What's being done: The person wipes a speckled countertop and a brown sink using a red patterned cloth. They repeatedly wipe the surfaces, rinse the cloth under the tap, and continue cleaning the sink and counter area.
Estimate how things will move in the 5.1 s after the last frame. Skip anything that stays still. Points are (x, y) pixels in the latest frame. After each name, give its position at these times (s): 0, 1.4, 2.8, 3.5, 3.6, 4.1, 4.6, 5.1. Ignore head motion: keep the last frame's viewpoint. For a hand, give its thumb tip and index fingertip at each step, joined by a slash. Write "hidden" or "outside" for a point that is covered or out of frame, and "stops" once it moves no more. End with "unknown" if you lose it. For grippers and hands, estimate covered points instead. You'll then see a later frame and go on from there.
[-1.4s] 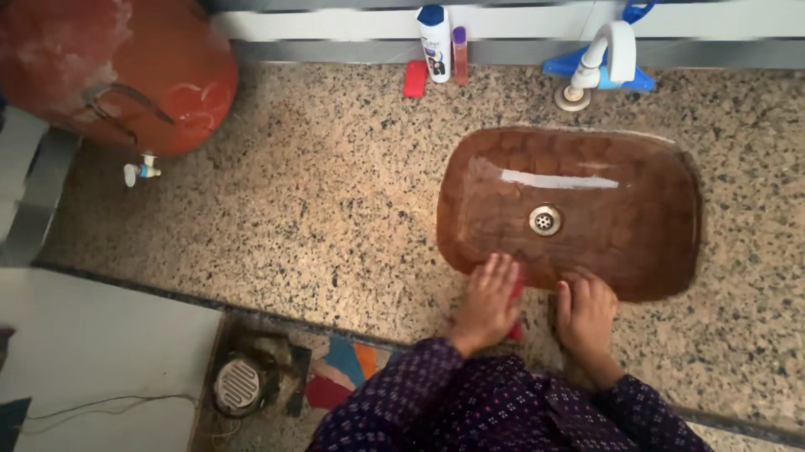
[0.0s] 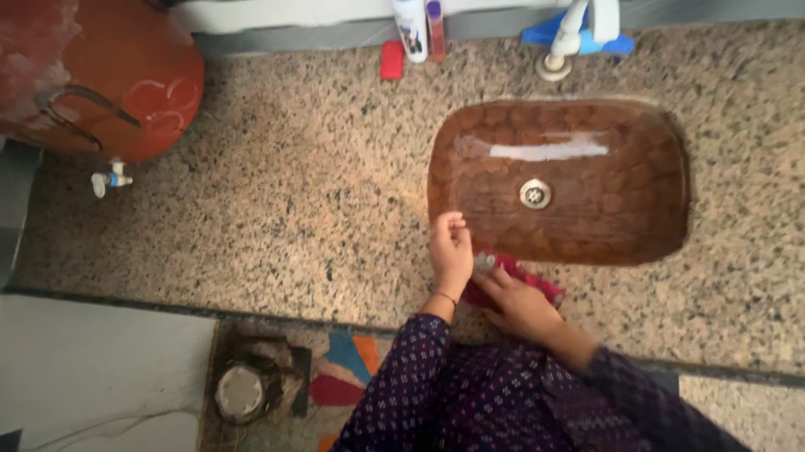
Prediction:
red patterned cloth: (508, 279) (578, 292) (459, 81) (553, 79) (575, 81) (632, 83) (719, 157) (708, 255)
left hand: (458, 227)/(457, 217) (463, 242)/(459, 228) (388, 182)/(373, 169) (395, 181)/(382, 166) (401, 176)/(383, 163) (544, 144)/(532, 119) (555, 192)/(549, 171) (548, 258)/(548, 235)
right hand: (486, 302)/(477, 264) (560, 316)/(565, 298) (454, 98)/(455, 87) (558, 94)/(556, 86) (585, 90)/(587, 85) (639, 84)/(639, 75) (713, 157)/(731, 155) (701, 256)/(716, 253)

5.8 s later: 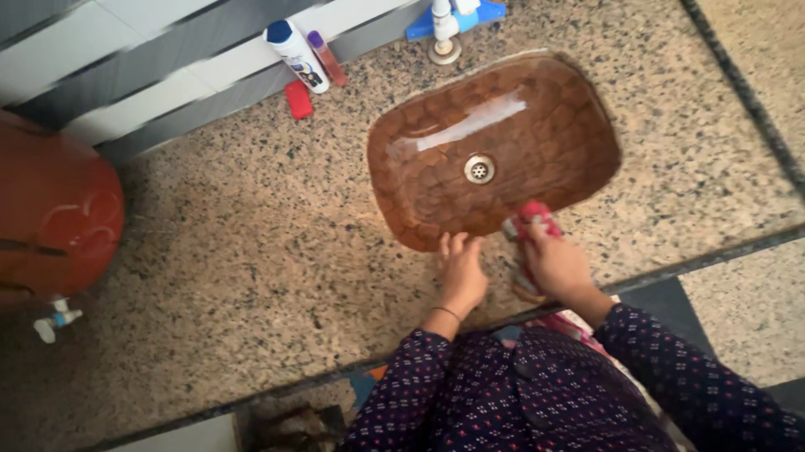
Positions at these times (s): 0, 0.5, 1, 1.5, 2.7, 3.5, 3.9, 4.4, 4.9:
red patterned cloth: (530, 235) (627, 231) (711, 162) (556, 246) (415, 286) (514, 284) (345, 312) (387, 268) (352, 276)
left hand: (478, 271)/(481, 240) (553, 251)/(541, 223) (609, 249)/(608, 222) (536, 265)/(524, 238) (448, 280)/(420, 264) (554, 306)/(543, 293) (365, 307)/(351, 303) (422, 262)/(405, 251) (377, 294)/(367, 275)
right hand: (524, 241)/(531, 236) (623, 196)/(613, 186) (704, 175)/(707, 155) (561, 273)/(553, 254) (547, 223)/(546, 215) (554, 217)/(550, 213) (542, 225)/(542, 222) (519, 232)/(519, 226) (413, 284)/(412, 276)

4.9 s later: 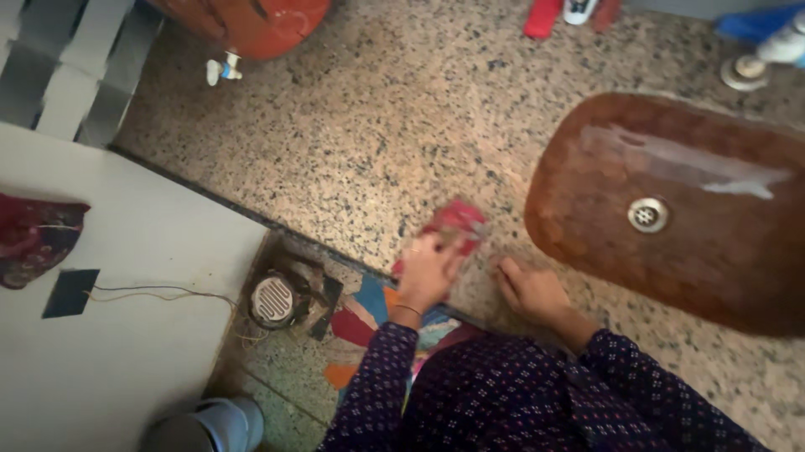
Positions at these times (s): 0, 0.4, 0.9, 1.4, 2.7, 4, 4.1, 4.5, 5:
red patterned cloth: (450, 229) (355, 157) (480, 171) (385, 152) (466, 196) outside outside (425, 22) (447, 104)
left hand: (459, 261)/(463, 237) (373, 165)/(359, 149) (490, 196)/(500, 175) (393, 170)/(387, 146) (473, 230)/(486, 203) (407, 3)/outside (404, 2)/outside (433, 41)/(437, 14) (452, 132)/(467, 104)
right hand: (498, 278)/(501, 269) (482, 249)/(484, 242) (488, 243)/(490, 225) (481, 246)/(488, 221) (479, 234)/(491, 201) (459, 71)/(470, 54) (460, 72)/(469, 54) (477, 63)/(480, 59) (486, 144)/(474, 110)

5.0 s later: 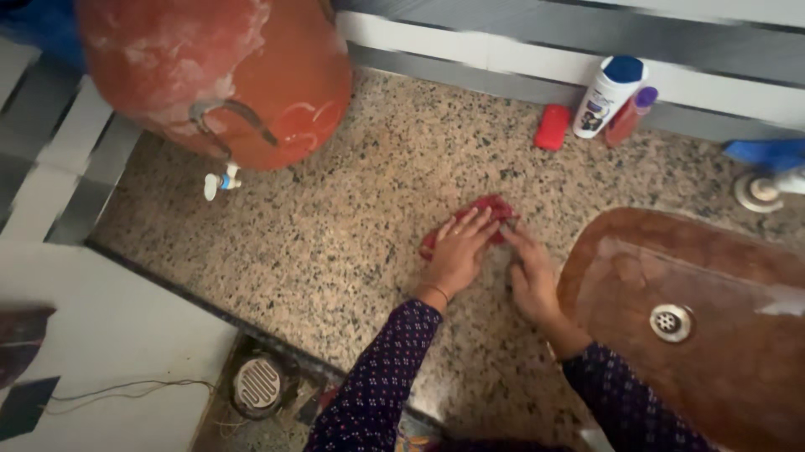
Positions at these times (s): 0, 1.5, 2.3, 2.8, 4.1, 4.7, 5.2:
red patterned cloth: (475, 220) (509, 269) (483, 204) (451, 108) (463, 313) outside outside
left hand: (481, 248)/(497, 222) (480, 296)/(497, 266) (506, 226)/(512, 197) (473, 117)/(465, 93) (468, 343)/(463, 312) outside outside
right hand: (519, 266)/(508, 233) (569, 291)/(563, 274) (512, 253)/(520, 217) (486, 254)/(504, 213) (575, 380)/(579, 346) outside/(669, 438) outside

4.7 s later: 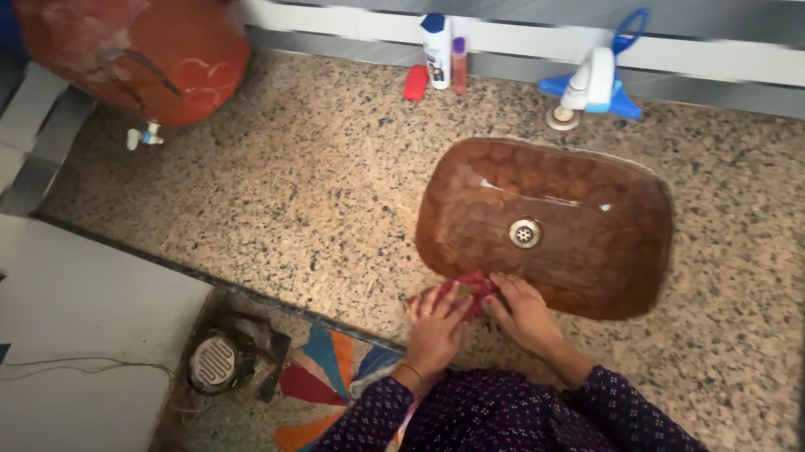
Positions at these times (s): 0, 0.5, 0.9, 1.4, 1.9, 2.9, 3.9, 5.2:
red patterned cloth: (463, 294) (554, 326) (644, 329) (663, 313) (705, 279) (636, 141) (675, 244) (406, 260)
left hand: (463, 324)/(471, 296) (550, 360)/(565, 334) (619, 364)/(646, 343) (627, 328)/(634, 300) (515, 272)/(510, 254) (511, 270)/(503, 258) (502, 273)/(496, 266) (393, 231)/(385, 219)
right hand: (489, 300)/(494, 276) (572, 327)/(580, 307) (661, 325)/(668, 311) (682, 319)/(702, 307) (658, 282)/(691, 264) (606, 156)/(617, 140) (653, 273)/(664, 247) (413, 298)/(399, 283)

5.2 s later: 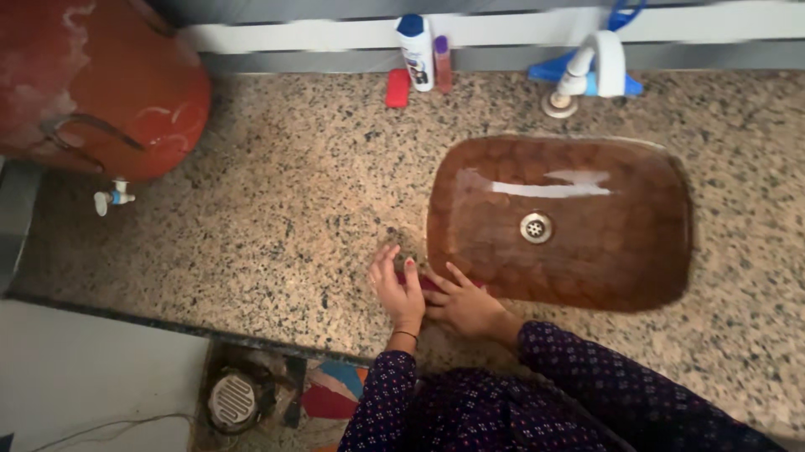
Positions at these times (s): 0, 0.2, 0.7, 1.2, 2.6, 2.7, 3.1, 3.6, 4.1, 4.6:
red patterned cloth: (425, 284) (411, 264) (395, 172) (494, 115) (689, 114) (697, 120) (731, 186) (718, 279) (630, 328) (524, 316)
left hand: (410, 260)/(398, 247) (395, 250)/(386, 238) (418, 189)/(397, 167) (515, 137)/(498, 114) (729, 146)/(703, 124) (736, 155)/(714, 132) (758, 220)/(743, 201) (731, 321)/(718, 292) (642, 376)/(633, 344) (525, 354)/(524, 336)
right hand: (439, 325)/(422, 310) (424, 303)/(404, 285) (419, 213)/(400, 195) (494, 153)/(491, 118) (674, 157)/(681, 138) (678, 164)/(691, 143) (700, 228)/(708, 204) (677, 323)/(698, 289) (598, 379)/(605, 337) (528, 376)/(519, 342)

